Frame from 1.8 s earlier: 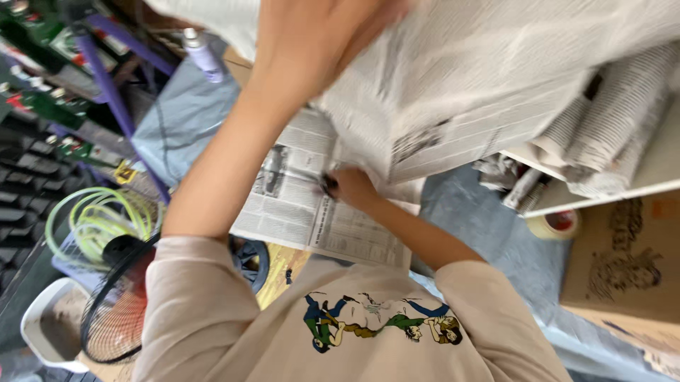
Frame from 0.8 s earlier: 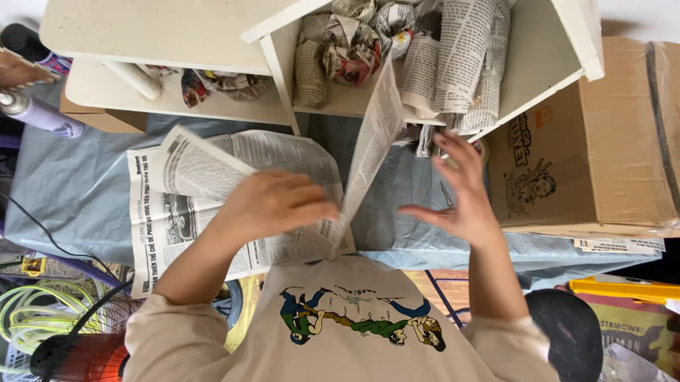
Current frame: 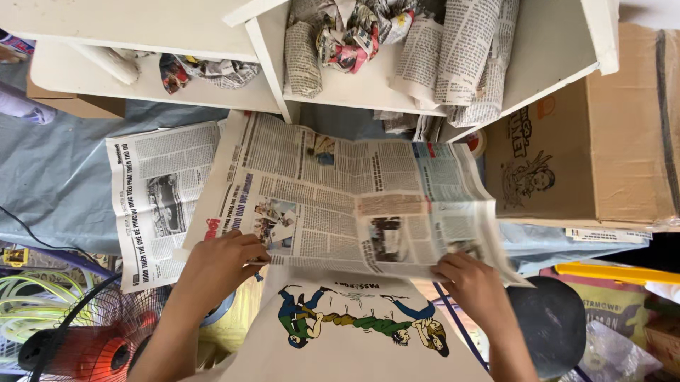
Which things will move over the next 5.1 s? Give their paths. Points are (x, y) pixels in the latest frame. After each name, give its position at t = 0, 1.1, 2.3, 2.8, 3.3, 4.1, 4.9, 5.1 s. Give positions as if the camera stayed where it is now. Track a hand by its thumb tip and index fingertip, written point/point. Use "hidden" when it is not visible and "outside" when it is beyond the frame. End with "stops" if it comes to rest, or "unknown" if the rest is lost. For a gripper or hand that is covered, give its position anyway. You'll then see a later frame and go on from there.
newspaper sheet with colour photos: (351, 202) (347, 197) (352, 193) (362, 198) (411, 202) (384, 198) (377, 188) (373, 191)
clear drinking glass: hidden hidden (374, 122) (365, 190) (365, 197) (366, 207) (360, 195) (357, 199)
left hand: (259, 266)/(263, 256) (264, 196)/(239, 186) (261, 191)/(260, 194) (279, 190)/(282, 190) (404, 192)/(400, 197) (355, 149)/(349, 127) (335, 128)/(328, 123) (359, 153)/(351, 143)
right hand: (443, 277)/(440, 268) (406, 171)/(413, 157) (354, 138)/(370, 124) (350, 184)/(382, 175) (369, 194)/(372, 183) (355, 211)/(370, 196) (350, 187)/(365, 180) (352, 185)/(360, 181)

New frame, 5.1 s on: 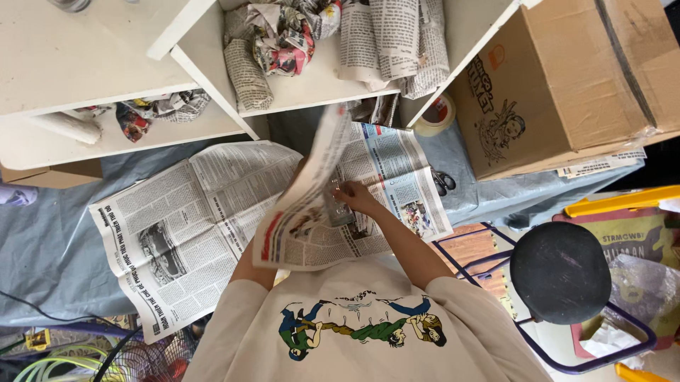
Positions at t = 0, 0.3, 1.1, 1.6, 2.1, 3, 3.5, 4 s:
newspaper sheet with colour photos: (351, 191) (376, 194) (373, 188) (371, 182) (366, 174) (363, 169) (364, 164) (365, 160)
left hand: (327, 158)/(317, 151) (342, 155)/(331, 155) (332, 161)/(323, 170) (334, 164)/(327, 180) (338, 159)/(327, 170) (338, 159)/(329, 174) (346, 156)/(335, 163) (348, 164)/(335, 170)
right hand: (330, 191)/(338, 185) (374, 226)/(379, 216) (388, 256)/(398, 242) (376, 213)/(378, 209) (375, 199)/(382, 194) (379, 205)/(379, 198) (371, 202)/(377, 194) (380, 190)/(390, 177)

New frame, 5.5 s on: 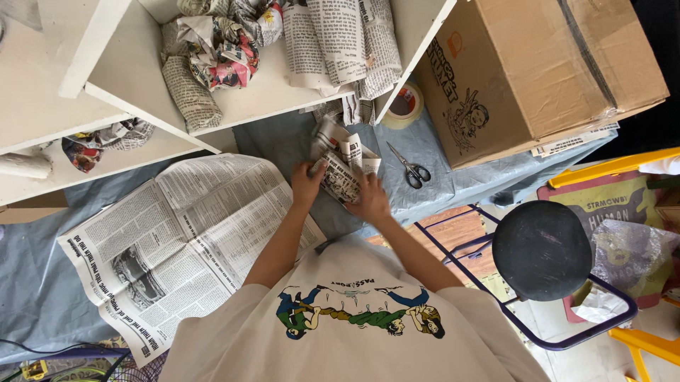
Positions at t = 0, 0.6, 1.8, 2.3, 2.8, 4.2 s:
newspaper sheet with colour photos: (342, 164) (351, 162) (352, 155) (299, 176) (258, 177) (264, 122)
left hand: (330, 159)/(316, 159) (346, 156)/(330, 160) (341, 148)/(327, 143) (312, 183)/(296, 171) (269, 191)/(252, 176) (241, 228)/(235, 222)
right hand: (346, 209)/(358, 170) (352, 198)/(362, 155) (354, 177)/(358, 146) (310, 202)/(306, 161) (279, 205)/(274, 155) (237, 121)/(256, 83)

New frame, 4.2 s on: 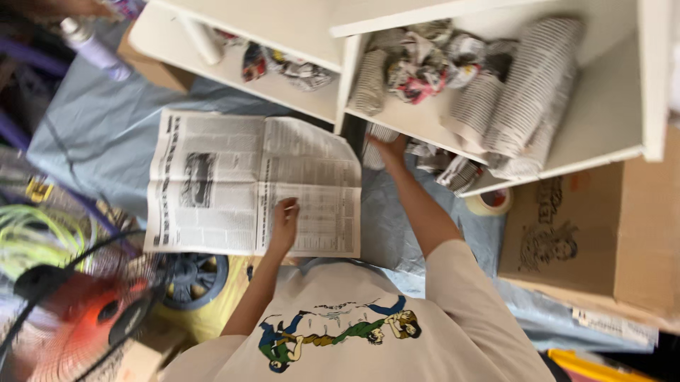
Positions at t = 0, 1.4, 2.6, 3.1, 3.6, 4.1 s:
newspaper sheet with colour photos: (380, 145) (354, 119) stops
newspaper sheet with car photo: (260, 186) (274, 178) (282, 189) (275, 177) (264, 172) (388, 208)
newspaper sheet with photo of men in suits: hidden (272, 181) (274, 200) (236, 189) (220, 184) (130, 175)
left hand: (297, 209)/(294, 201) (236, 241)/(239, 239) (253, 216)/(246, 216) (193, 215)/(186, 211) (56, 193)/(50, 193) (61, 146)/(58, 150)
right hand: (362, 131)/(394, 113) (374, 168)/(378, 171) (365, 197)/(378, 183) (371, 164)/(369, 158) (465, 164)/(460, 160) (565, 211)/(569, 209)

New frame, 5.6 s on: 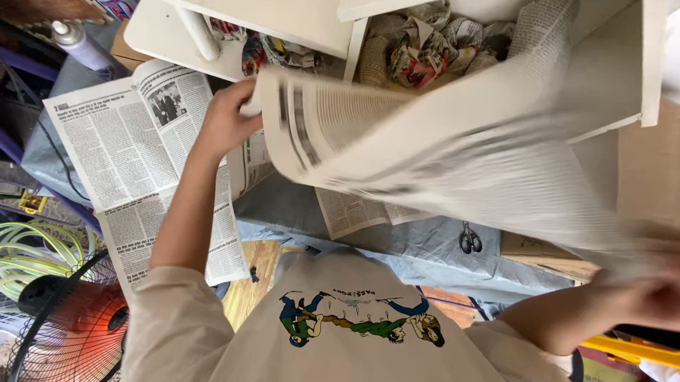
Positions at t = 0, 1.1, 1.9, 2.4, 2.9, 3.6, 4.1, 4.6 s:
newspaper sheet with car photo: (436, 154) (347, 162) (343, 128) (321, 176) (361, 200) (319, 216) (352, 135) (464, 95)
newspaper sheet with photo of men in suits: (154, 175) (154, 175) (154, 175) (154, 175) (154, 175) (154, 175) (182, 176) (208, 188)
left hand: (265, 113)/(261, 92) (245, 222)/(277, 166) (283, 98)/(268, 84) (294, 146)/(267, 146) (283, 191)/(276, 184) (275, 189)/(253, 174) (179, 213)/(137, 215) (308, 199)/(276, 188)

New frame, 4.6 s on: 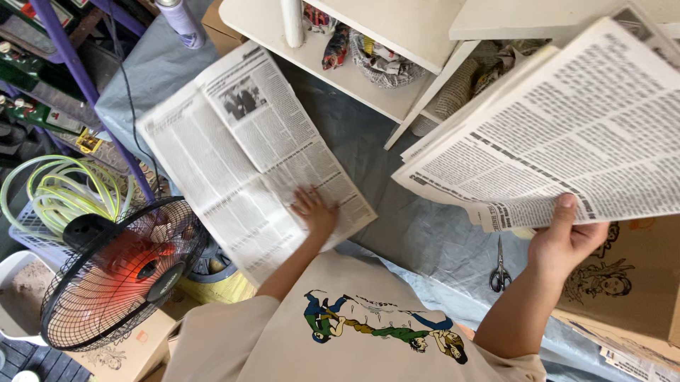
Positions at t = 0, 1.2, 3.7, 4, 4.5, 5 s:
newspaper sheet with car photo: (552, 143) (272, 182) (193, 117) stops
newspaper sheet with photo of men in suits: (255, 170) (407, 217) (407, 217) (407, 217) (398, 213) (400, 214)
tall clear drinking glass: hidden hidden outside (374, 180) (409, 237) (400, 226)
left hand: (341, 199)/(313, 181) (227, 201)/(252, 188) (355, 19)/outside (375, 220)/(365, 178) (323, 155)/(307, 150) (337, 154)/(332, 140)
right hand: (567, 198)/(566, 201) (294, 159)/(296, 138) (418, 225)/(433, 206) (377, 247)/(407, 191) (400, 231)/(416, 217) (397, 208)/(416, 210)

